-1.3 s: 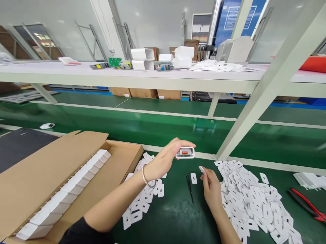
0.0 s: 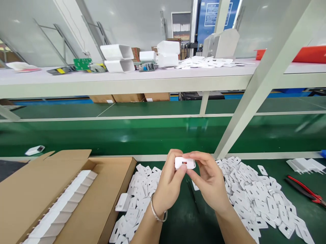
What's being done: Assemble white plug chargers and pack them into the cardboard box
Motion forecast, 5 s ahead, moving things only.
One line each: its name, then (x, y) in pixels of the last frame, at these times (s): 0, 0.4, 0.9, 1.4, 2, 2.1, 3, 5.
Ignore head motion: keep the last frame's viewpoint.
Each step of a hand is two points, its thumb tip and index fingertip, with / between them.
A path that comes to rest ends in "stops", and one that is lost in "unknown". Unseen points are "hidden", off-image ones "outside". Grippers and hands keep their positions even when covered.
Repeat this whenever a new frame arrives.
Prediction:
white plug charger: (184, 163) (188, 168) (187, 167) (189, 162) (194, 159) (194, 159) (195, 160) hidden
white slotted cover plate: (185, 163) (186, 167) (186, 169) (188, 165) (191, 162) (192, 162) (196, 164) hidden
left hand: (184, 161)/(187, 161) (181, 164)/(186, 165) (179, 167)/(186, 159) (184, 163)/(190, 153) (189, 161)/(187, 149) (189, 161)/(187, 152) (193, 167)/(189, 161) unknown
right hand: (188, 167)/(188, 157) (190, 172)/(191, 160) (195, 161)/(183, 156) (194, 158)/(187, 154) (196, 155)/(190, 153) (197, 155)/(192, 153) (200, 157)/(194, 153) (197, 168)/(201, 167)

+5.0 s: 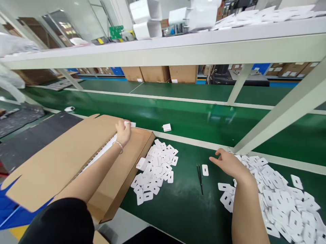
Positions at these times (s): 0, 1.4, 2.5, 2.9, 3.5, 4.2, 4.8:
white plug charger: (167, 127) (200, 133) (193, 135) (191, 135) (195, 137) (203, 144) (204, 147)
white slotted cover plate: (205, 170) (206, 170) (207, 157) (207, 155) (210, 156) (215, 135) (213, 140)
right hand: (212, 158)/(216, 158) (204, 170)/(207, 165) (211, 161)/(209, 157) (213, 160)/(209, 156) (212, 158)/(209, 157) (206, 146)/(196, 137) (215, 141)/(201, 140)

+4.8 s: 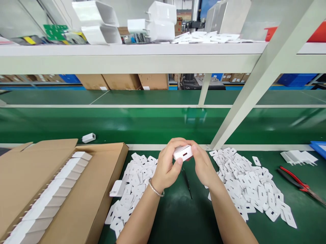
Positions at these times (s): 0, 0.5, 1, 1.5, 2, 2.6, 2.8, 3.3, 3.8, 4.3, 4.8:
white plug charger: (183, 152) (184, 152) (186, 160) (189, 158) (194, 154) (195, 158) (192, 157) (113, 131) (94, 149) (88, 150) (92, 152)
white slotted cover plate: (184, 155) (186, 158) (190, 171) (191, 170) (197, 163) (199, 167) hidden hidden hidden hidden hidden
left hand: (182, 156)/(188, 145) (183, 157)/(189, 143) (187, 171)/(197, 157) (186, 169)/(185, 152) (192, 167)/(189, 146) (193, 176)/(190, 146) (185, 170)/(186, 141) (120, 132)/(115, 126) (101, 150)/(92, 143) (95, 149)/(84, 148) (98, 151)/(89, 150)
right hand: (192, 143)/(179, 144) (194, 151)/(186, 141) (194, 164)/(188, 148) (199, 165)/(190, 144) (201, 156)/(193, 145) (209, 163)/(194, 145) (209, 158)/(188, 141) (194, 144)/(194, 134) (184, 148)/(184, 142) (181, 151)/(182, 146) (181, 154)/(182, 149)

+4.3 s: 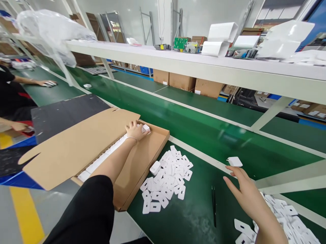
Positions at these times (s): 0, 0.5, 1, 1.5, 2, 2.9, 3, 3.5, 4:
left hand: (149, 130)/(143, 126) (150, 133)/(145, 129) (152, 135)/(145, 127) (151, 135)/(146, 128) (150, 133)/(145, 125) (144, 136)/(136, 126) (143, 136)/(135, 128) stops
right hand: (225, 174)/(224, 168) (223, 176)/(222, 170) (219, 176)/(219, 171) (215, 177)/(216, 172) (216, 178)/(216, 172) (225, 180)/(222, 173) (225, 180)/(222, 173) (230, 183)/(226, 175) (232, 184)/(227, 175)

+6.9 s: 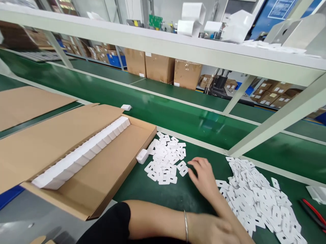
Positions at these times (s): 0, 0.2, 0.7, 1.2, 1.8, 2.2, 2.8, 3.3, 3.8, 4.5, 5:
white slotted cover plate: (182, 169) (183, 168) (184, 167) (188, 164) (194, 161) (196, 165) (196, 169) (203, 172) stops
white slotted cover plate: hidden hidden (217, 176) (214, 169) (214, 167) (212, 170) (208, 172) stops
left hand: outside (201, 176)/(201, 175) (184, 172)/(186, 165) (187, 165)/(191, 164) (195, 160)/(194, 164) (195, 162)/(195, 166) (196, 168)/(197, 171) (201, 172)/(204, 173) stops
right hand: (191, 167)/(189, 164) (215, 168)/(214, 167) (222, 176)/(221, 178) (218, 168)/(216, 171) (218, 168)/(215, 170) (213, 169)/(209, 170) (209, 172)/(208, 175) (210, 173)/(207, 174) stops

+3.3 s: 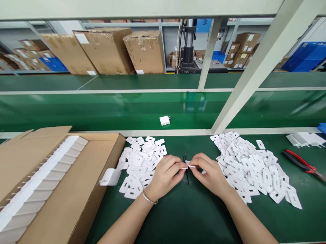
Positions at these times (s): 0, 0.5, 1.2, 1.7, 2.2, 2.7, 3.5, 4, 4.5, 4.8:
white slotted cover plate: (183, 167) (182, 168) (183, 169) (182, 169) (182, 168) (182, 169) (180, 180) (180, 177) (177, 167) (173, 167)
white slotted cover plate: (191, 165) (190, 167) (190, 168) (189, 168) (190, 167) (190, 168) (191, 176) (190, 176) (191, 175) (190, 172)
left hand: (183, 167)/(186, 167) (182, 167)/(186, 166) (183, 168)/(186, 167) (184, 167)/(186, 167) (184, 167)/(186, 167) (184, 167)/(186, 168) (184, 178)/(185, 178) (185, 176)/(185, 175) (178, 165)/(182, 169) (170, 161)/(178, 169)
right hand: (192, 164)/(189, 168) (193, 166)/(188, 167) (192, 167)/(187, 168) (192, 167)/(187, 168) (191, 166)/(186, 168) (191, 168)/(186, 169) (191, 177)/(191, 178) (190, 176)/(190, 176) (191, 165)/(192, 169) (191, 163)/(192, 166)

